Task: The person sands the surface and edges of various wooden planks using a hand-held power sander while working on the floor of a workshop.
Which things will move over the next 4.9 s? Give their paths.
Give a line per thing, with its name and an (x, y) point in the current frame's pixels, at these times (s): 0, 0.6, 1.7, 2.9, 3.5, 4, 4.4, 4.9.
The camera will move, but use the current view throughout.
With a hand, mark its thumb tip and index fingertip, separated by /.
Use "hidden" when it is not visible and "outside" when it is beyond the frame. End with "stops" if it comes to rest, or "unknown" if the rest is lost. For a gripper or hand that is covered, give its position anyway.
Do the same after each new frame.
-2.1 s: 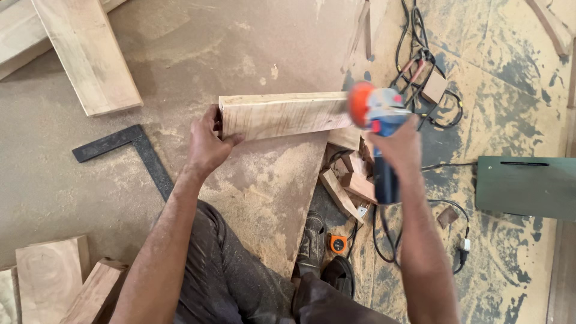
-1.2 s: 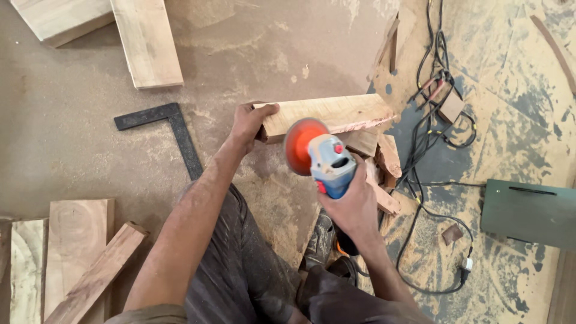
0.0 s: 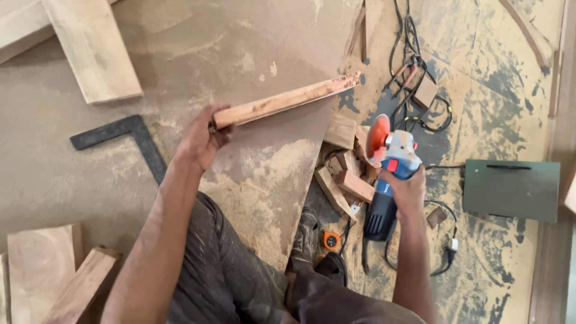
blue power sander with orange disc: (394, 167) (331, 156) (384, 101) (272, 173) (392, 149) (378, 186) (366, 195) (310, 190)
wide pinkish wooden plank: (286, 101) (277, 113) (276, 111) (268, 110) (272, 116) (255, 104) (248, 89) (245, 86)
left hand: (215, 109)/(227, 111) (239, 148)/(227, 130) (234, 150)/(221, 136) (210, 112)/(208, 115) (217, 118)/(213, 115) (231, 150)/(225, 145) (259, 120)/(272, 121) (252, 106)/(275, 109)
right hand: (380, 172)/(403, 160) (312, 166)/(346, 134) (371, 109)/(389, 91) (264, 190)/(292, 146) (378, 152)/(388, 140) (362, 189)/(386, 172) (344, 198)/(376, 180) (294, 200)/(329, 166)

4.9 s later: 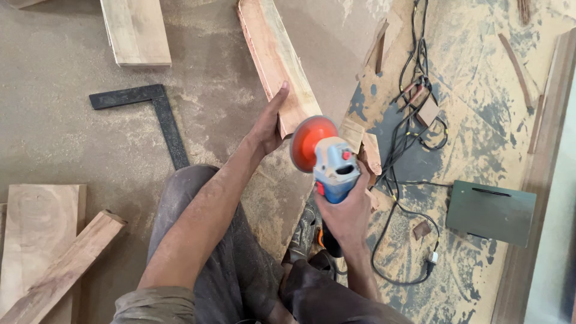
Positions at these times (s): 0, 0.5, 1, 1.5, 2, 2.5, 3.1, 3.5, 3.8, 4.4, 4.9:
blue power sander with orange disc: (334, 179) (360, 176) (333, 180) (342, 175) (346, 177) (335, 180) (355, 178) (336, 178) (335, 180) (364, 186) (339, 175)
wide pinkish wooden plank: (278, 65) (282, 66) (278, 63) (278, 64) (284, 67) (286, 66) (284, 67) (280, 68) (284, 68) (279, 61) (265, 60)
left hand: (285, 86)/(300, 93) (295, 93)/(304, 98) (294, 94)/(302, 99) (297, 97)/(299, 101) (301, 96)/(308, 100) (301, 99)/(304, 103) (299, 102)/(303, 103) (296, 102)/(302, 104) (299, 102)/(306, 104) (274, 86)/(287, 104) (254, 86)/(277, 92)
right hand: (316, 187)/(356, 158) (341, 180)/(379, 166) (317, 187)/(355, 159) (325, 185)/(368, 161) (330, 183)/(370, 161) (321, 192)/(360, 163) (338, 186)/(374, 167) (320, 188)/(359, 164) (320, 193)/(359, 167) (345, 190)/(379, 181) (318, 182)/(362, 155)

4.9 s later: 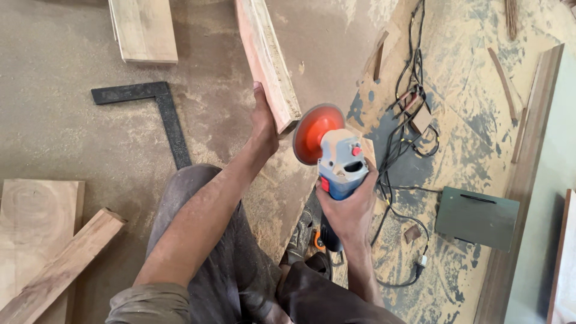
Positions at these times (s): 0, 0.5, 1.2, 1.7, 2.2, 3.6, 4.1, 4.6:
blue power sander with orange disc: (338, 176) (341, 174) (341, 173) (325, 170) (331, 170) (329, 178) (339, 173) (338, 172)
left hand: (255, 86)/(276, 93) (253, 87)/(277, 93) (253, 86)/(274, 92) (256, 84)/(275, 94) (258, 84)/(277, 91) (274, 80)/(286, 86) (276, 85)/(285, 91) (275, 85)/(287, 90)
right hand: (318, 182)/(361, 157) (321, 178)/(361, 162) (319, 177)/(359, 159) (308, 179)/(349, 153) (311, 180)/(353, 157) (312, 187)/(350, 163) (321, 180)/(358, 164) (321, 179)/(359, 160)

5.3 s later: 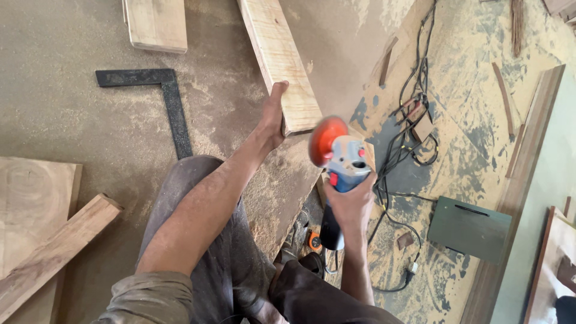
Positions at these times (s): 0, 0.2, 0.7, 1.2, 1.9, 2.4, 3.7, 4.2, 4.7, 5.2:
blue power sander with orange disc: (344, 175) (354, 180) (328, 178) (334, 173) (329, 178) (340, 173) (328, 172) (333, 177) stops
wide pinkish wooden plank: (279, 63) (278, 63) (277, 61) (276, 59) (278, 60) (274, 61) (266, 62) (267, 60) (265, 61) (255, 46)
left hand: (287, 86)/(293, 94) (285, 84)/(295, 90) (285, 82)/(299, 88) (284, 83)/(294, 90) (280, 82)/(296, 87) (281, 84)/(297, 86) (254, 83)/(276, 92) (253, 82)/(275, 91) (252, 81)/(275, 88) (243, 77)/(268, 86)
right hand: (327, 181)/(364, 168) (336, 184)/(370, 177) (311, 184)/(347, 168) (317, 183)/(355, 164) (311, 183)/(347, 170) (321, 182)/(355, 170) (307, 178)/(349, 156) (312, 182)/(350, 167) (315, 181)/(356, 164) (315, 180)/(349, 168)

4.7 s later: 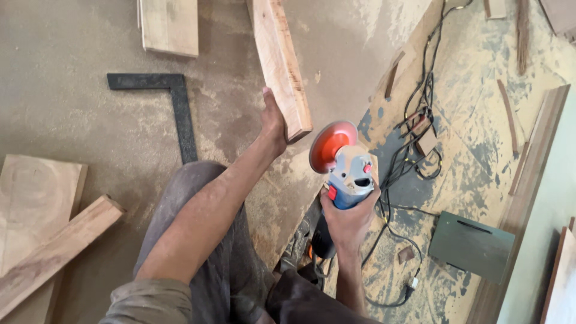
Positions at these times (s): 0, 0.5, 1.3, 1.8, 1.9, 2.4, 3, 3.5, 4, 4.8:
blue power sander with orange disc: (347, 186) (344, 187) (372, 188) (358, 202) (359, 202) (381, 223) (360, 213) (352, 200) (317, 166) (391, 158)
wide pinkish wooden plank: (280, 68) (271, 53) (250, 7) stops
narrow wooden plank: (54, 256) (54, 256) (54, 256) outside outside (288, 128) (306, 127) (317, 130) (318, 127) (319, 121)
left hand: (266, 87)/(288, 95) (258, 83)/(281, 92) (30, 116)/outside outside outside (242, 158)/(234, 101) (246, 143)/(249, 110) (256, 148)/(251, 121) (253, 146)/(254, 123) (250, 145)/(249, 122)
right hand: (324, 189)/(366, 174) (324, 188)/(360, 178) (351, 186)/(374, 167) (332, 180)/(362, 164) (339, 192)/(371, 179) (365, 220)/(396, 216) (342, 212)/(372, 205) (331, 206)/(372, 183) (303, 179)/(338, 138) (380, 157)/(406, 151)

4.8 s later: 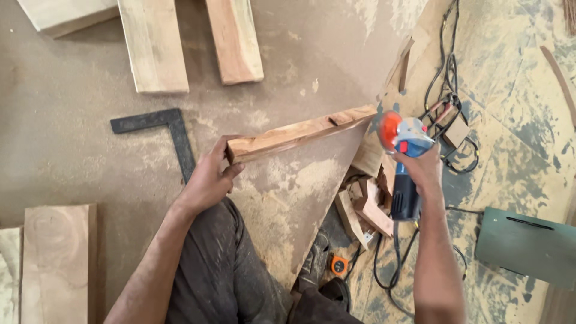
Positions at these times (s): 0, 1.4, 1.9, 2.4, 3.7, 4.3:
blue power sander with orange disc: (409, 155) (334, 177) (415, 177) (380, 211) (343, 145) (410, 172)
narrow wooden plank: (302, 133) (293, 138) (297, 139) (303, 131) (291, 128) (291, 125)
left hand: (243, 166)/(241, 144) (229, 140)/(238, 154) (227, 142)/(237, 151) (249, 167)/(249, 140) (238, 161)/(233, 151) (228, 147)/(231, 140)
right hand: (395, 155)/(426, 144) (322, 189)/(354, 158) (398, 179)/(413, 167) (363, 214)/(386, 195) (329, 159)/(360, 126) (394, 174)/(419, 159)

